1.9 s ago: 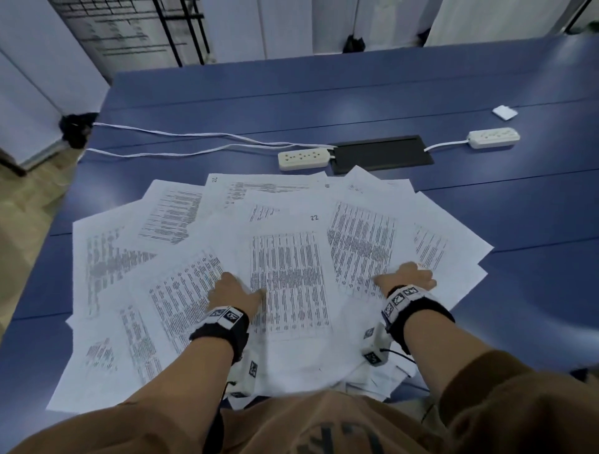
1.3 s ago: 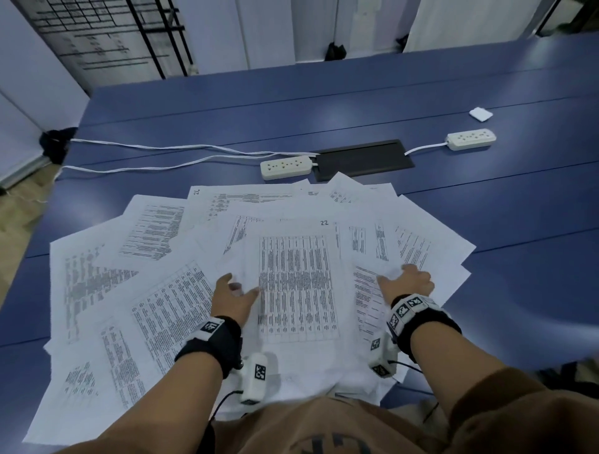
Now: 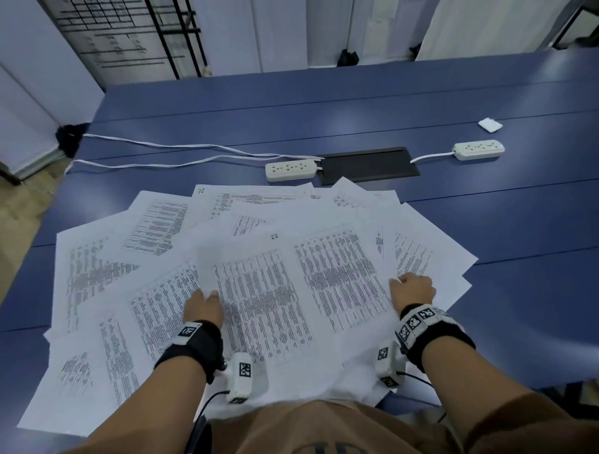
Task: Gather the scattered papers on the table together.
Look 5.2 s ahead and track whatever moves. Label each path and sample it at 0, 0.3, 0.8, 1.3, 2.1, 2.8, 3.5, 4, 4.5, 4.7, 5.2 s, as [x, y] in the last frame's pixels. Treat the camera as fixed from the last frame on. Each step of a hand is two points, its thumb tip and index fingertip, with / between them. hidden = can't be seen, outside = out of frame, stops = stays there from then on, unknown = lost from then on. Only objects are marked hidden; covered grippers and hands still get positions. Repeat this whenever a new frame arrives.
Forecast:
stack of printed papers: [264, 307] [279, 301] [290, 301] [286, 302] [314, 311] [319, 312] [322, 306] [320, 306] [327, 310] [303, 309] [308, 305]
printed paper sheet: [341, 279] [336, 268] hidden hidden hidden hidden hidden hidden hidden hidden hidden
printed paper sheet: [168, 309] [168, 309] [168, 309] [168, 309] [187, 311] [203, 307] [197, 245] [179, 240] [287, 295] hidden hidden
left hand: [213, 288]/[197, 289] [245, 292]/[217, 280] [250, 300]/[231, 282] [248, 302]/[228, 283] [195, 298]/[182, 288] [182, 303]/[150, 299] [154, 223]/[151, 221] [136, 225]/[133, 225] [241, 272]/[236, 271] [272, 292]/[251, 274] [277, 290]/[251, 267]
right hand: [394, 281]/[399, 281] [364, 284]/[385, 276] [342, 275]/[364, 271] [341, 264]/[349, 265] [341, 289]/[345, 272] [347, 295]/[355, 282] [359, 291]/[364, 275] [354, 289]/[358, 274] [357, 272]/[365, 275] [349, 260]/[362, 270] [334, 276]/[354, 265]

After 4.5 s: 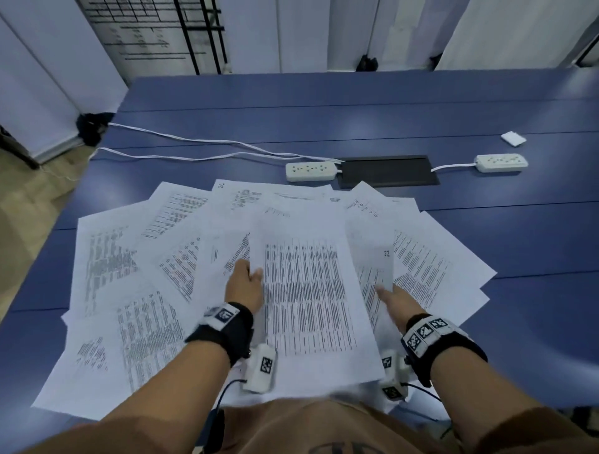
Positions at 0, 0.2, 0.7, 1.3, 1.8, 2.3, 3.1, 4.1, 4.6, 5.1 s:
stack of printed papers: [342, 314] [319, 311] [323, 307] [336, 288] [295, 278] [279, 287] [268, 279] [293, 293] [314, 295] [329, 281]
printed paper sheet: [236, 255] [236, 255] [236, 255] [260, 245] [228, 259] hidden hidden hidden hidden hidden
printed paper sheet: hidden hidden hidden hidden hidden hidden hidden [223, 270] [223, 270] [238, 283]
left hand: [259, 269]/[253, 268] [288, 291]/[267, 271] [293, 289]/[267, 265] [231, 267]/[212, 255] [240, 277]/[233, 273] [258, 284]/[241, 284] [234, 281]/[222, 277] [257, 287]/[245, 279] [273, 283]/[267, 280] [227, 295]/[204, 281]
right hand: [375, 277]/[380, 280] [369, 265]/[379, 275] [351, 280]/[370, 270] [373, 281]/[387, 282] [323, 268]/[329, 261] [305, 290]/[321, 249] [350, 286]/[352, 278] [355, 276]/[352, 282] [346, 287]/[357, 278] [364, 282]/[380, 274]

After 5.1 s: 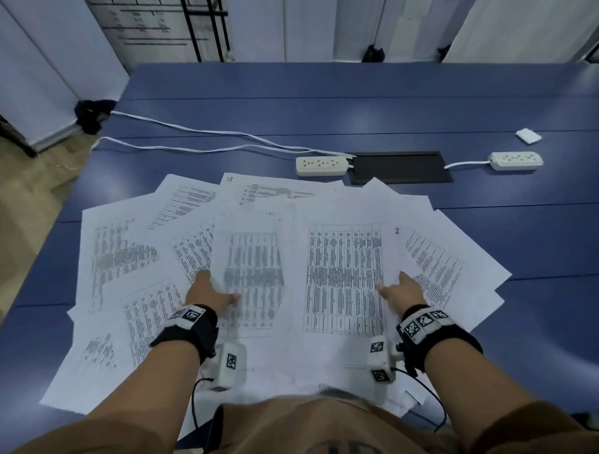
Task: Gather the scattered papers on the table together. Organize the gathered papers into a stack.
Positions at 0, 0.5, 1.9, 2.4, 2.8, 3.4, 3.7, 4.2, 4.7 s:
stack of printed papers: [343, 281] [313, 289] [323, 171] [270, 203] [227, 273] [224, 251] [248, 273] [289, 293] [281, 297]
bunch of printed sheets: hidden hidden hidden hidden [304, 279] [327, 281] [371, 195] hidden hidden
left hand: [238, 293]/[214, 278] [279, 286]/[265, 260] [289, 198]/[267, 171] [249, 239]/[241, 227] [208, 284]/[184, 292] [195, 266]/[184, 252] [216, 279]/[205, 261] [226, 275]/[217, 270] [258, 287]/[220, 271]
right hand: [380, 282]/[396, 274] [347, 281]/[355, 285] [359, 203]/[373, 188] [342, 223]/[346, 221] [329, 283]/[347, 274] [366, 278]/[364, 267] [428, 213]/[423, 200] [333, 288]/[336, 270] [321, 263]/[327, 258]

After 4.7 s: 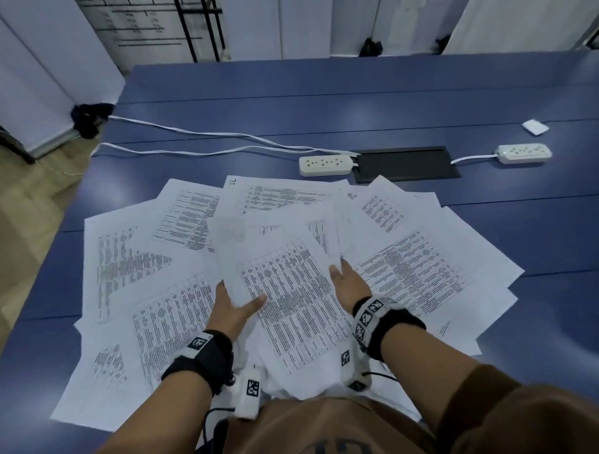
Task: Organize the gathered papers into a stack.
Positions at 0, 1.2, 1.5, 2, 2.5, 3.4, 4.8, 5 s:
stack of printed papers: [290, 301] [278, 297] [276, 298] [295, 302] [280, 294] [284, 287] [302, 294] [309, 248]
printed paper sheet: [410, 273] [391, 266] [402, 231] [316, 289] hidden hidden hidden hidden
printed paper sheet: hidden hidden hidden hidden [364, 289] [364, 204] hidden hidden
left hand: [267, 293]/[227, 277] [255, 297]/[226, 284] [251, 298]/[225, 285] [246, 284]/[232, 287] [262, 309]/[228, 290] [272, 305]/[255, 299] [278, 300]/[247, 280] [279, 271]/[254, 245]
right hand: [331, 266]/[336, 260] [402, 295]/[448, 298] [436, 252]/[439, 244] [365, 277]/[370, 271] [361, 278]/[390, 271] [417, 174]/[408, 181] [337, 285]/[346, 278] [355, 274]/[358, 253]

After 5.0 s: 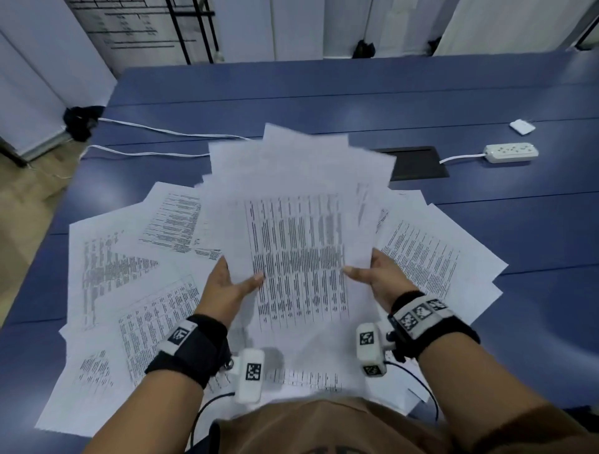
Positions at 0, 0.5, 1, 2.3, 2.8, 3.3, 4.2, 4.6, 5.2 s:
stack of printed papers: [296, 248] [309, 212] [311, 224] [287, 283] [289, 285] [282, 297] [304, 294] [294, 288] [260, 295]
bunch of printed sheets: [421, 257] [421, 257] [421, 257] [423, 250] [494, 139] [395, 240] [347, 282] hidden hidden
left hand: [265, 271]/[241, 246] [281, 241]/[235, 254] [287, 242]/[250, 247] [259, 308]/[249, 297] [261, 311]/[249, 294] [266, 299]/[261, 280] [247, 292]/[237, 275] [272, 298]/[250, 278] [237, 305]/[210, 289]
right hand: [341, 273]/[344, 253] [333, 242]/[351, 210] [331, 240]/[356, 217] [430, 270]/[433, 264] [502, 178]/[505, 174] [405, 258]/[416, 250] [367, 295]/[369, 277] [320, 264]/[329, 262] [324, 266]/[338, 265]

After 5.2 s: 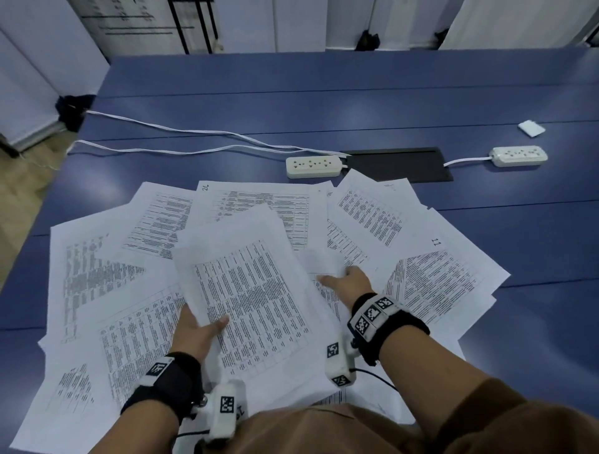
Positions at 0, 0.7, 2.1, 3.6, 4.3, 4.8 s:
stack of printed papers: [253, 304] [300, 315] [321, 321] [343, 302] [337, 301] [328, 297]
printed sheet numbered 26: [260, 208] [260, 208] [284, 149] [346, 291] hidden hidden
printed paper sheet: hidden hidden hidden [283, 240] [335, 291] hidden
left hand: [229, 316]/[201, 297] [277, 310]/[254, 289] [200, 81]/[195, 62] [247, 244]/[248, 239] [275, 313]/[275, 289] [204, 304]/[188, 294]
right hand: [320, 276]/[336, 274] [323, 296]/[332, 277] [355, 304]/[363, 284] [377, 299]/[385, 286] [397, 265]/[371, 283] [356, 301]/[374, 276]

